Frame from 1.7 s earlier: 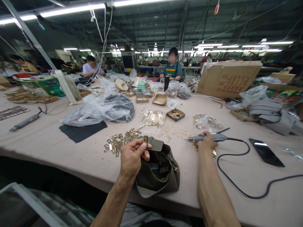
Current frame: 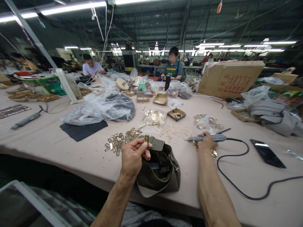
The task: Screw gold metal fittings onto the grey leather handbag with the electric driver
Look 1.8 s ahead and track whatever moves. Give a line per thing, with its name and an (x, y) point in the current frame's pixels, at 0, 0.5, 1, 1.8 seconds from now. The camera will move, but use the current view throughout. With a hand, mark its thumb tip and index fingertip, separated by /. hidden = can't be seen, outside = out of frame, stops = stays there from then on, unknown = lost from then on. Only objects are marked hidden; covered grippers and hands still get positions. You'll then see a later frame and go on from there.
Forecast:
grey leather handbag: (158, 168) (150, 175) (149, 179) (147, 180)
grey corded electric driver: (209, 138) (214, 137) (206, 141) (171, 160)
left hand: (150, 142)/(149, 141) (147, 141)/(149, 144) (148, 146)/(150, 150) (146, 148)/(148, 152)

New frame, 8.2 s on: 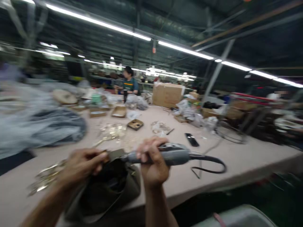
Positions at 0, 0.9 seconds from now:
grey leather handbag: (105, 188) (107, 198)
grey corded electric driver: (159, 155) (136, 170)
left hand: (120, 152)/(112, 163) (110, 156)/(108, 163)
right hand: (155, 146)/(157, 150) (120, 161)/(127, 162)

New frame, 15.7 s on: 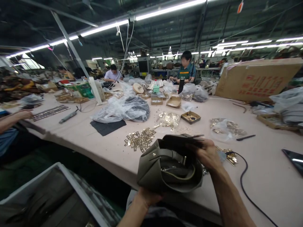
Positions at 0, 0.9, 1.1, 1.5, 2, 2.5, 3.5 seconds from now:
left hand: (154, 165)/(160, 168) (166, 170)/(163, 160) (163, 168)/(161, 162) (157, 151)/(157, 146) (171, 147)/(168, 139) (173, 145)/(171, 145) (145, 152)/(150, 160)
right hand: (187, 145)/(186, 143) (183, 146)/(184, 141) (188, 149)/(187, 142) (187, 149)/(184, 145) (185, 149)/(184, 143) (180, 145)/(178, 143) (179, 146)/(179, 144)

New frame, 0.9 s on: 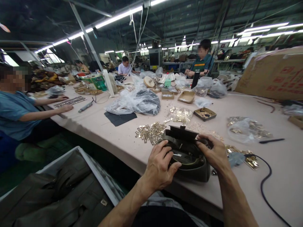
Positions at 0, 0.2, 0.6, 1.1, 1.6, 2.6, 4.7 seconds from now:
grey leather handbag: (186, 155) (185, 157) (187, 157) (187, 160) (187, 162) (184, 158) (180, 157)
left hand: (179, 164)/(177, 153) (177, 161)/(173, 155) (172, 144)/(171, 139) (188, 141)/(183, 133) (190, 139)/(187, 139) (160, 144)/(163, 152) (184, 148)/(182, 149)
right hand: (197, 141)/(198, 136) (203, 145)/(202, 138) (202, 145)/(199, 141) (200, 145)/(199, 138) (195, 141)/(193, 138) (194, 142)/(193, 139) (233, 145)/(244, 139)

